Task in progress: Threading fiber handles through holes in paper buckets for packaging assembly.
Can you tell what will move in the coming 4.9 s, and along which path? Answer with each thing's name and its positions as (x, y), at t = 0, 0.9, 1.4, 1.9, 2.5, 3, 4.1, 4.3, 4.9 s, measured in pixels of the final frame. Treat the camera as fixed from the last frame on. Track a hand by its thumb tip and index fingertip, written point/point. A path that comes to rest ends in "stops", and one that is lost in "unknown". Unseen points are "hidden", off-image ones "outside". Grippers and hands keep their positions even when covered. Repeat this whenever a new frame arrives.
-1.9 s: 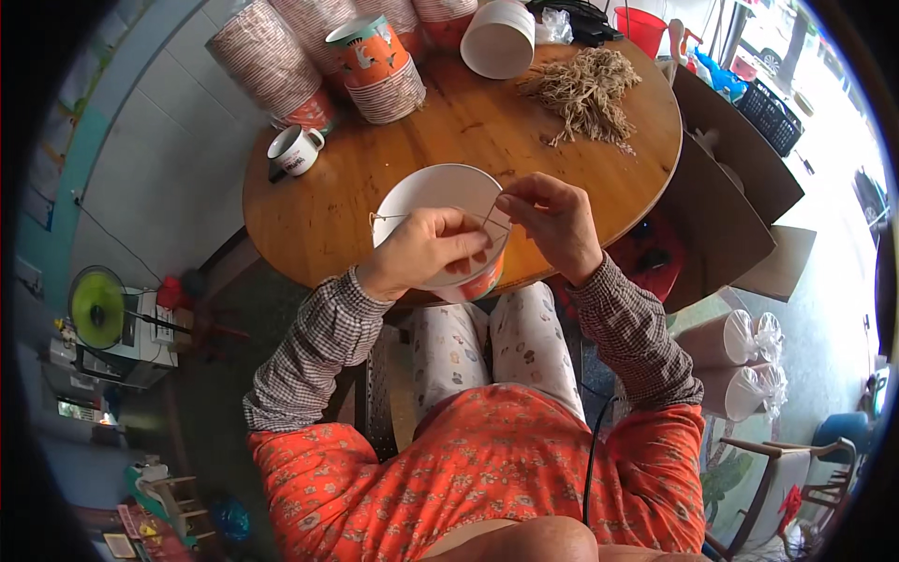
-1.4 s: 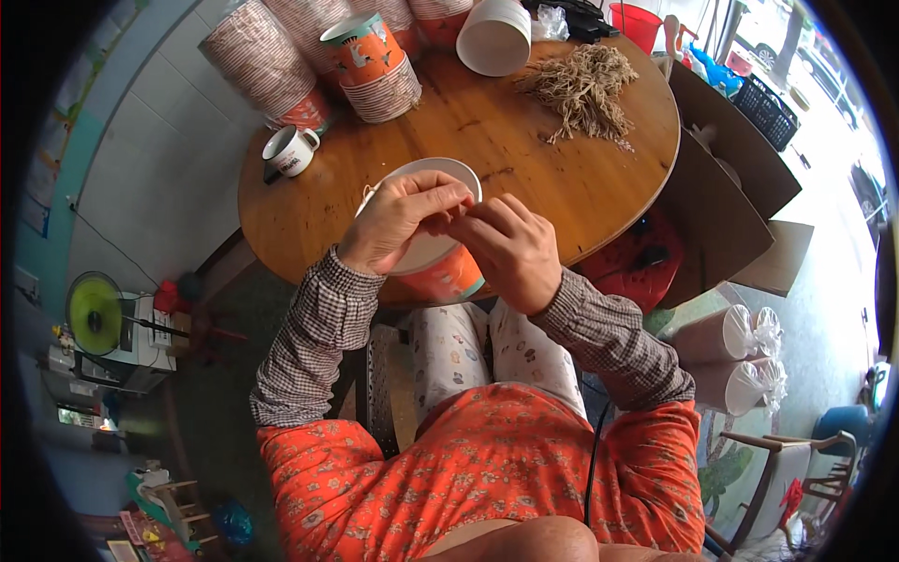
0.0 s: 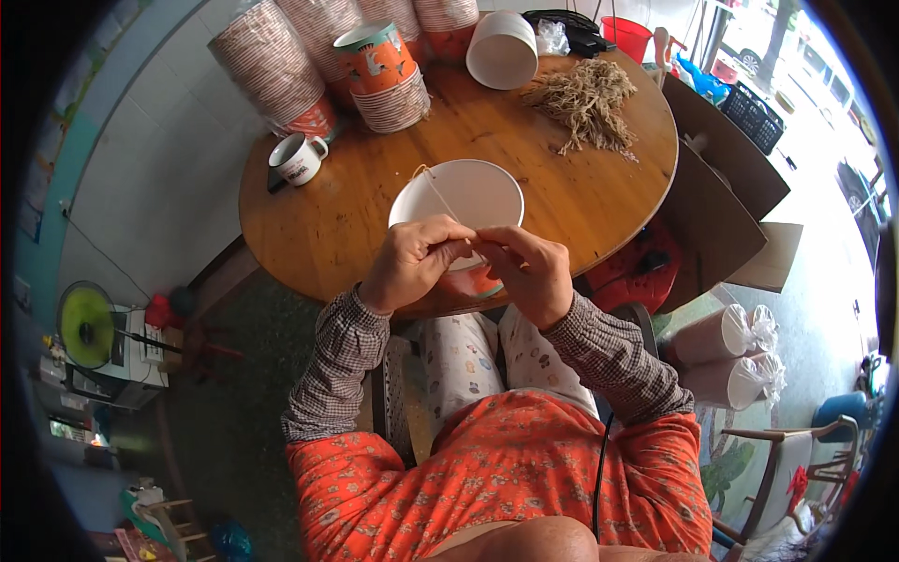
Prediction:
orange paper bucket: (458, 222) (451, 221) (446, 221) (421, 233) (438, 237) (437, 240) (463, 217) (450, 221) (477, 197)
strand of tan twine: (449, 211) (452, 213) (450, 212) (423, 215) (445, 213) (455, 231) (474, 200) (470, 200) (506, 192)
left hand: (467, 246)/(473, 243) (464, 240)/(462, 238) (462, 241)/(463, 233) (444, 225)/(457, 228) (463, 242)/(469, 235) (454, 258)/(461, 243) (465, 218)/(467, 218) (468, 222)/(464, 222) (470, 237)/(468, 234)
right hand: (484, 250)/(482, 239) (483, 265)/(490, 251) (485, 252)/(484, 243) (479, 244)/(473, 232) (484, 234)/(485, 226) (484, 219)/(484, 216) (482, 198)/(483, 192) (477, 191)/(479, 184) (533, 161)/(541, 158)

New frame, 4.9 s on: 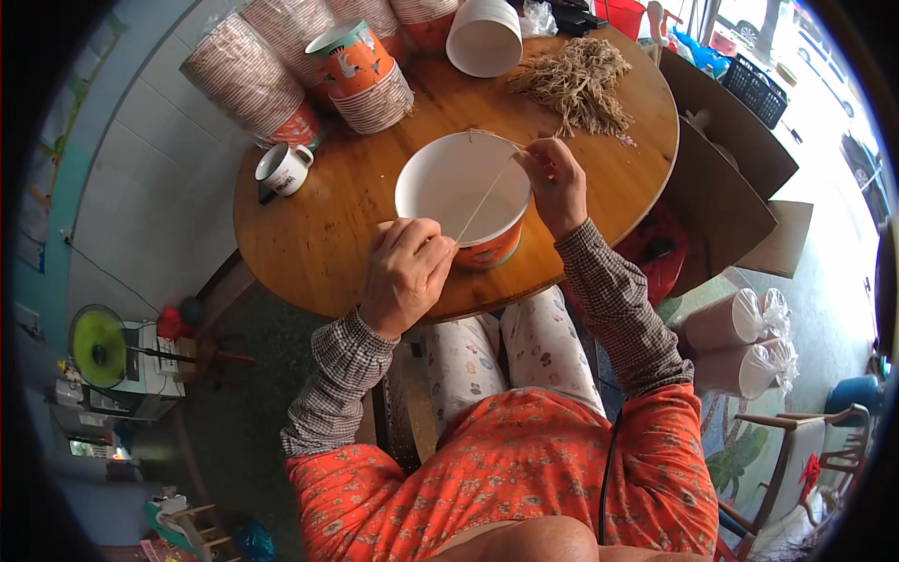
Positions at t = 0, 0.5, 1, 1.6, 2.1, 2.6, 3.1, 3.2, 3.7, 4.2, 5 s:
orange paper bucket: (464, 197) (448, 176) (361, 21) (343, 33) (356, 51) (347, 54) stops
strand of tan twine: (487, 194) (461, 222) hidden hidden hidden hidden hidden hidden hidden hidden hidden
nested stack of paper buckets: (486, 35) (486, 35) (486, 35) (486, 35) (486, 35) (487, 32) (471, 57) (464, 55) (457, 57) (456, 73) (441, 77)
orange paper bucket: hidden hidden hidden hidden hidden (486, 52) (445, 129) (440, 132) (436, 125) (452, 130) (459, 125)
left hand: (450, 247)/(446, 245) (445, 220)/(440, 213) (316, 62)/(318, 62) (309, 22)/(272, 20) (352, 38)/(326, 25) (454, 44)/(446, 37) (408, 133)/(399, 131) (403, 142)/(395, 138) (410, 138)/(405, 135) (422, 145)/(421, 140) (429, 157)/(425, 154)
right hand: (516, 157)/(526, 153) (517, 255)/(504, 229) (539, 228)/(535, 220) (535, 235)/(531, 228) (536, 236)/(533, 228) (535, 240)/(531, 230) (536, 236)/(533, 230) (534, 235)/(531, 228) (499, 52)/(512, 39) (458, 12)/(486, 1) (495, 92)/(503, 81)

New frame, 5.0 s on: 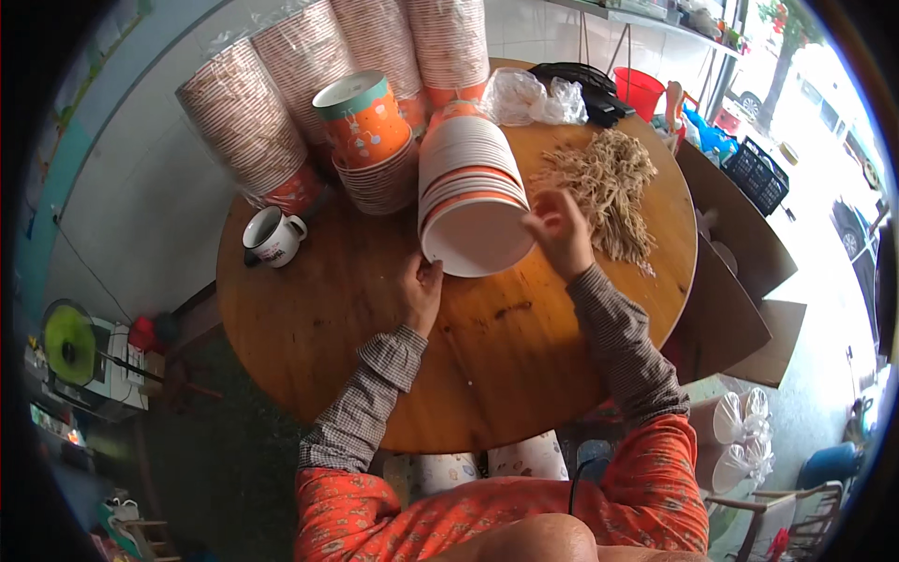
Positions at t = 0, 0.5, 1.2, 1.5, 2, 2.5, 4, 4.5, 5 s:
orange paper bucket: (478, 232) (496, 226) (419, 313) (425, 319) (429, 328) (460, 285) stops
left hand: (439, 260)/(434, 254) (443, 253)/(425, 222) (345, 329)/(321, 293) (364, 338)/(341, 302) (401, 363)/(383, 332) (463, 352)/(463, 345) (503, 296)/(517, 316) (523, 318)/(511, 328) (491, 339)/(476, 336)
right hand: (527, 207)/(537, 193) (532, 227)/(544, 188) (581, 245)/(579, 240) (578, 250)/(576, 248) (572, 258)/(576, 254) (580, 256)/(587, 256) (538, 333)/(539, 326) stops

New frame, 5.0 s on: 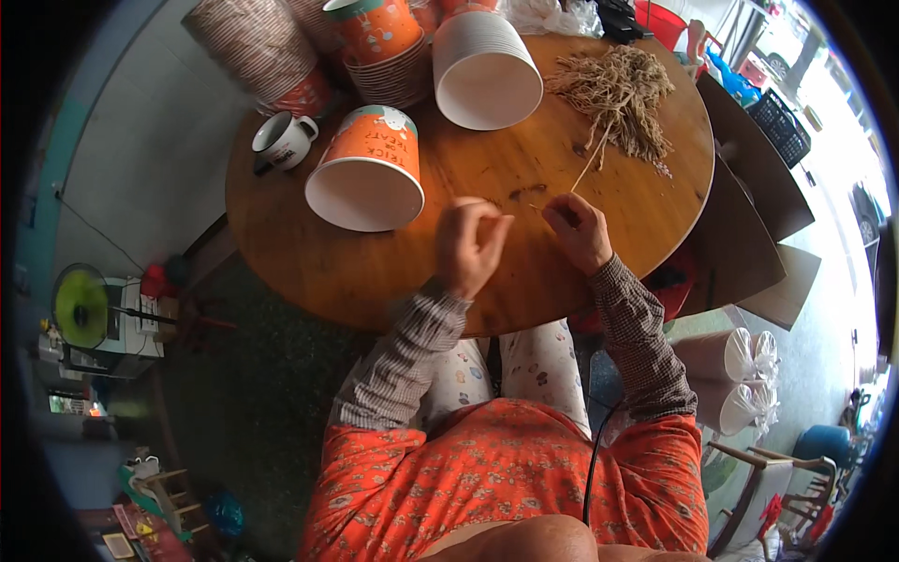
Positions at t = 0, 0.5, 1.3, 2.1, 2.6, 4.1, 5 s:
orange paper bucket: (367, 169) (410, 182) (445, 205) (447, 209) (451, 206) (522, 236) (505, 217)
strand of tan twine: (580, 176) (544, 194) (555, 219) (554, 217) (552, 223) (590, 220) (570, 230)
left hand: (502, 216)/(487, 211) (436, 233)/(425, 222) (472, 275)/(461, 275) (469, 268)/(471, 252) (472, 277)/(473, 273) (560, 239)/(558, 234) (560, 256)/(555, 248)
right hand: (545, 213)/(549, 210) (486, 249)/(487, 246) (483, 268)/(488, 264) (490, 267)/(495, 256) (487, 274)/(500, 251) (573, 250)/(583, 233) (585, 253)/(578, 248)

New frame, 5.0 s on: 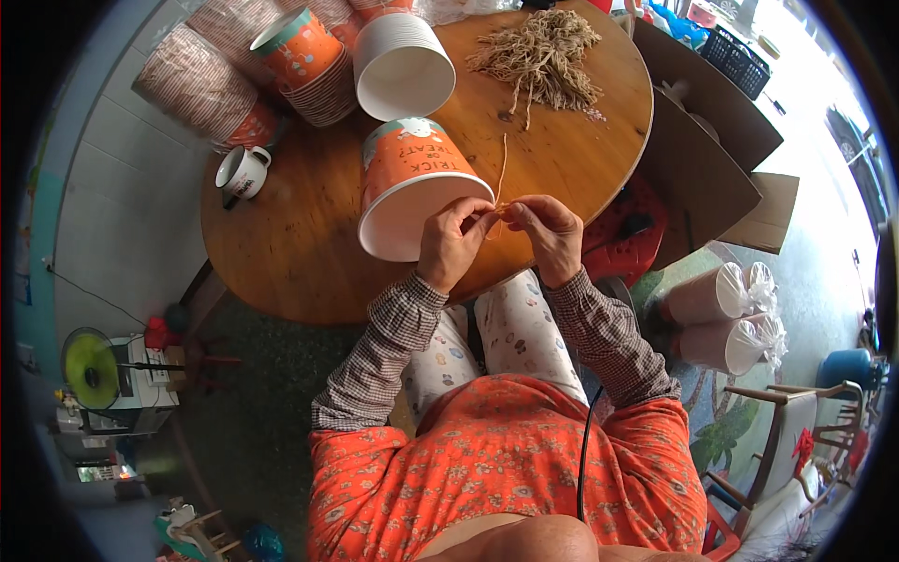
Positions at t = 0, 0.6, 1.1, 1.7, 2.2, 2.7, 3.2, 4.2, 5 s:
left hand: (495, 217)/(490, 211) (491, 213)/(496, 217) (492, 217)/(498, 225) (488, 220)/(489, 222) (489, 230)/(488, 225) (486, 227)/(484, 226) (488, 228)/(486, 228) (480, 232)/(480, 237) (482, 232)/(486, 229)
right hand: (517, 208)/(511, 205) (522, 221)/(523, 214) (507, 220)/(499, 214) (500, 232)/(503, 225) (502, 234)/(504, 229) (501, 236)/(504, 231) (500, 239)/(504, 234) (496, 243)/(497, 234) (499, 247)/(507, 233)

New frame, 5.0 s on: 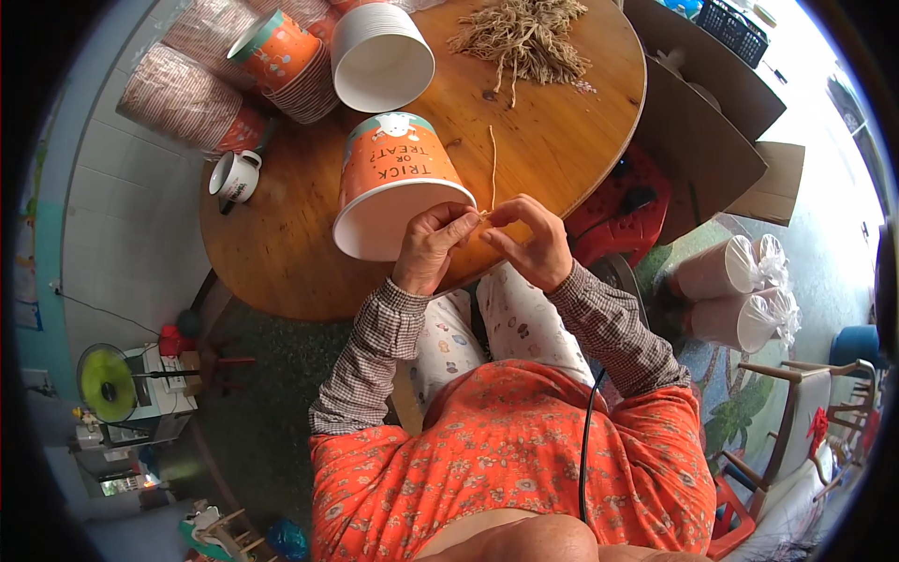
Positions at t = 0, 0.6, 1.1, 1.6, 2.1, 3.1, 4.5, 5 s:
orange paper bucket: (400, 185) (405, 183) (403, 185) (423, 173) (409, 181) (432, 213) (389, 168) (389, 168)
strand of tan twine: (493, 185) (496, 189) (495, 191) (500, 190) (514, 185) (482, 147) (428, 170) (439, 181)
left hand: (471, 217)/(475, 214) (476, 228)/(475, 229) (483, 227)/(480, 212) (487, 220)/(487, 211) (494, 208)/(492, 199) (432, 235)/(441, 212) (453, 270)/(463, 269) (455, 279)/(445, 281)
right hand: (489, 231)/(496, 216) (508, 218)/(511, 213) (513, 212)/(513, 214) (503, 231)/(505, 224) (525, 210)/(528, 204) (499, 124)/(502, 115) (523, 219)/(517, 210) (475, 286)/(470, 269)

